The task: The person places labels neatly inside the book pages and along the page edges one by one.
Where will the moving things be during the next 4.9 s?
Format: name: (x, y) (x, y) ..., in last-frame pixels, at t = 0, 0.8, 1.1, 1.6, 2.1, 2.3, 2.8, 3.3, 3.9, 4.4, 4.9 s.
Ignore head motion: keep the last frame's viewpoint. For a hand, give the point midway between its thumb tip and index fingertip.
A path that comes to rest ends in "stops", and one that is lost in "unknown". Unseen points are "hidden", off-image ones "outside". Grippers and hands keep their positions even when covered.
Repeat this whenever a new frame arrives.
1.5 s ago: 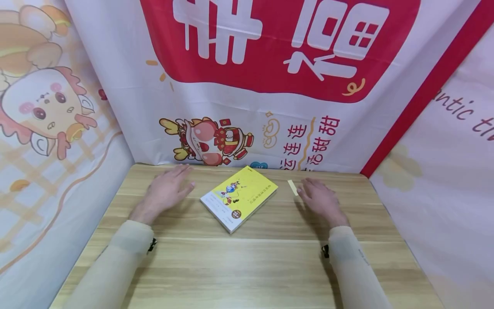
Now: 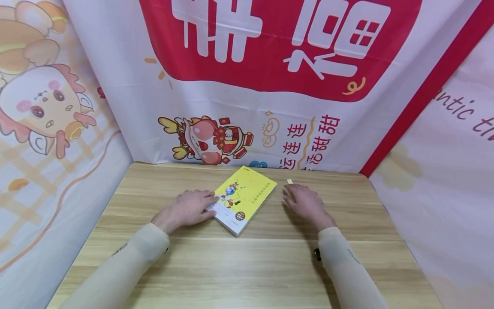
yellow paperback book: (242, 200) (243, 202) (243, 202) (243, 202) (241, 203) (240, 203) (238, 206) (237, 211) (237, 211) (240, 211) (244, 210)
left hand: (214, 205) (227, 212) (236, 211) (239, 213) (238, 213) (238, 214) (240, 217) (241, 222) (233, 221) unknown
right hand: (280, 191) (279, 192) (279, 192) (278, 190) (277, 191) (277, 191) (274, 192) (271, 194) (264, 192) stops

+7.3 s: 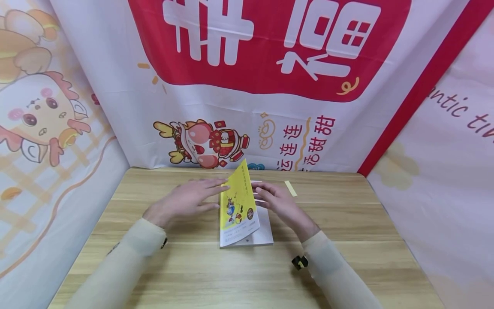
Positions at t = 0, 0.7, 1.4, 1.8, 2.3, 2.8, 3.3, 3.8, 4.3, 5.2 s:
yellow paperback book: (244, 212) (243, 212) (225, 210) stops
left hand: (222, 197) (202, 184) (190, 180) (199, 189) (213, 206) (215, 211) (221, 217) (225, 221) (226, 223) (231, 222)
right hand: (249, 186) (230, 202) (217, 228) (216, 235) (216, 235) (224, 226) (248, 205) (265, 196) (278, 194) (283, 203)

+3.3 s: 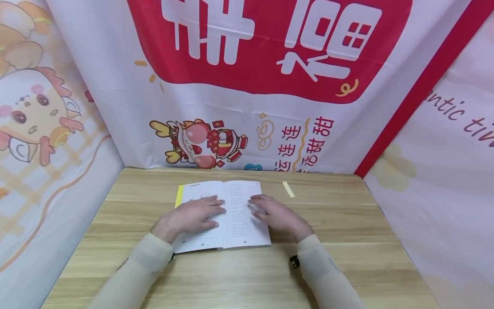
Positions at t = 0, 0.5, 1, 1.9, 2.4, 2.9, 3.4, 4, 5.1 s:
narrow yellow sticky label pad: (288, 189) (288, 189) (288, 189) (290, 191) (290, 192) (292, 205) stops
left hand: (219, 218) (223, 223) (223, 224) (229, 224) stops
right hand: (246, 207) (263, 197) (276, 195) (281, 204) (286, 205) (289, 208) (290, 208) (292, 204) (291, 200)

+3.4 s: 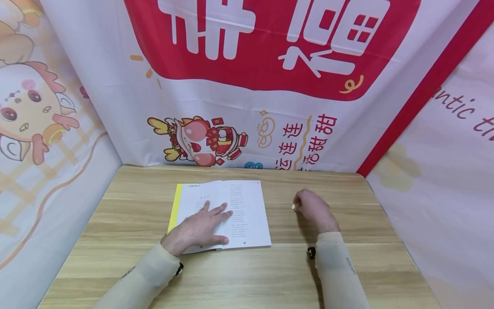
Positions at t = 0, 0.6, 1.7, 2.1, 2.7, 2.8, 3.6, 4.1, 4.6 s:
narrow yellow sticky label pad: (294, 206) (295, 204) (293, 203) (292, 200) (292, 205) (291, 205) (285, 202) stops
right hand: (291, 208) (293, 204) (292, 200) (288, 198) (290, 196) (290, 196) (284, 197) (284, 194) (283, 191)

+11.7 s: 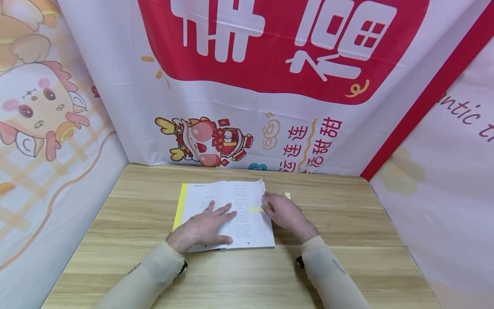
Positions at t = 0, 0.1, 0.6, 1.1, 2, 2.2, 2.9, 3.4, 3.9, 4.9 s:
single yellow sticky label: (255, 209) (255, 209) (255, 207) (246, 195) (220, 189) (210, 191) hidden hidden hidden hidden
right hand: (257, 205) (256, 200) (252, 190) (247, 190) (229, 206) (225, 210) (220, 225) (219, 225) (219, 225) (244, 210)

